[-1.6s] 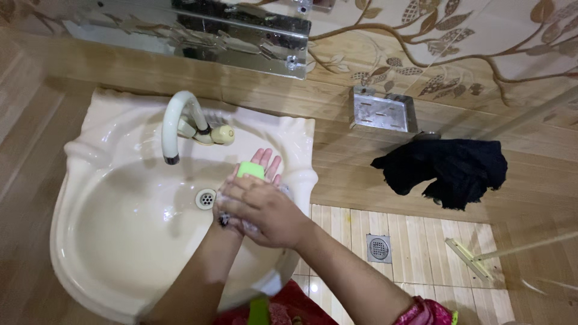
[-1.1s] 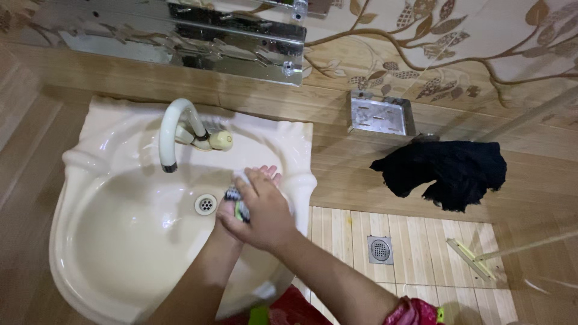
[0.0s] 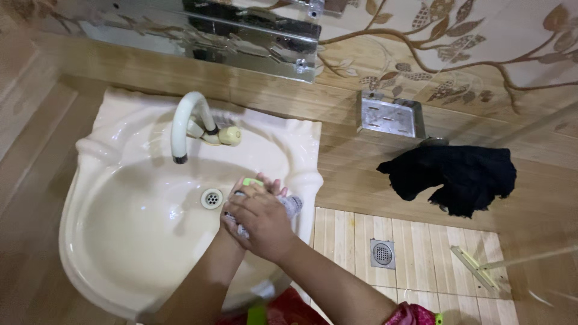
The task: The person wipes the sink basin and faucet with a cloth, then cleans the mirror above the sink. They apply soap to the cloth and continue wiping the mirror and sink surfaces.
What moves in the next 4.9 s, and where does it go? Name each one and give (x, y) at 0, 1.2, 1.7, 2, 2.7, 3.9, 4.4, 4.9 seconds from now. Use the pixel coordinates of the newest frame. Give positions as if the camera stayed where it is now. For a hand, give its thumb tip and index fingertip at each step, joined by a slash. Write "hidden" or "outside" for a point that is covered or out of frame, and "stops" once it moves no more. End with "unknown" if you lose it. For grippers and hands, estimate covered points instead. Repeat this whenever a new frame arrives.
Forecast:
green soap bar: (250, 190) (233, 191) (233, 192) (232, 192) (246, 198) (248, 193) (318, 158) (410, 112)
small black and white cloth: (257, 210) (274, 193) (278, 202) (276, 202) (296, 200) (290, 208) (326, 200) (419, 139)
left hand: (242, 180)/(263, 174) (236, 176)/(234, 167) (238, 180)/(237, 168) (239, 179)/(238, 168) (244, 181)/(250, 182) (239, 163)/(247, 170) (279, 112)/(298, 132) (379, 71)/(394, 92)
right hand: (229, 223)/(229, 208) (266, 179)/(273, 167) (280, 157)/(273, 182) (275, 177)/(271, 173) (312, 160)/(300, 176) (298, 167)/(288, 177) (341, 159)/(332, 160) (435, 109)/(439, 112)

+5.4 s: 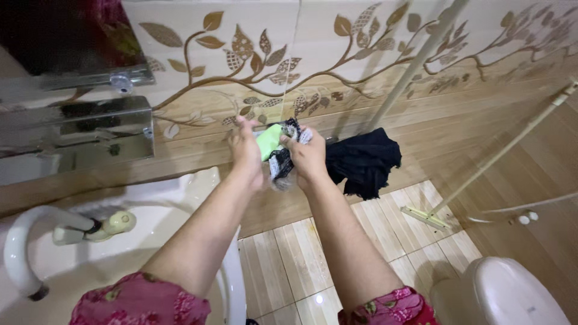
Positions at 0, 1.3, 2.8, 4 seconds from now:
green soap bar: (268, 141) (267, 153) stops
small black and white cloth: (284, 157) (213, 270) (225, 258) (204, 255)
left hand: (238, 118)/(255, 122) (197, 209)/(218, 216) (221, 265)/(233, 260) (191, 269)/(188, 257)
right hand: (281, 137)/(286, 130) (216, 235)/(206, 221) (227, 216)/(220, 223) (197, 227)/(201, 216)

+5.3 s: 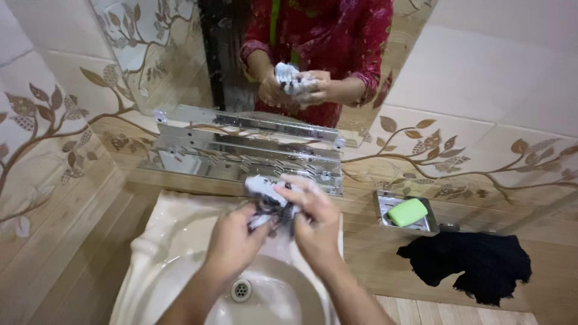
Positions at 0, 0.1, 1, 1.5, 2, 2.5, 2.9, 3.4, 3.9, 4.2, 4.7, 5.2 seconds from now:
small black and white cloth: (272, 200) (277, 175) (241, 150) (299, 164) (260, 164) (274, 165) (285, 175) (242, 169) (322, 171) (253, 160) (285, 168) (207, 154)
left hand: (268, 224)/(262, 219) (252, 205)/(251, 198) (212, 176)/(202, 152) (218, 174)/(205, 151) (221, 182)/(216, 163) (234, 182)/(226, 161) (227, 179)/(227, 163) (220, 186)/(222, 169) (204, 178)/(209, 161) (212, 179)/(215, 163) (174, 174)/(173, 156) (162, 173)/(164, 156)
right hand: (302, 213)/(281, 188) (303, 185)/(284, 171) (226, 164)/(239, 151) (285, 172)/(291, 158) (251, 180)/(255, 168) (263, 185)/(269, 167) (279, 194)/(285, 178) (229, 193)/(234, 179) (311, 185)/(320, 175) (236, 179)/(248, 162) (265, 181)/(280, 169) (180, 172)/(199, 162)

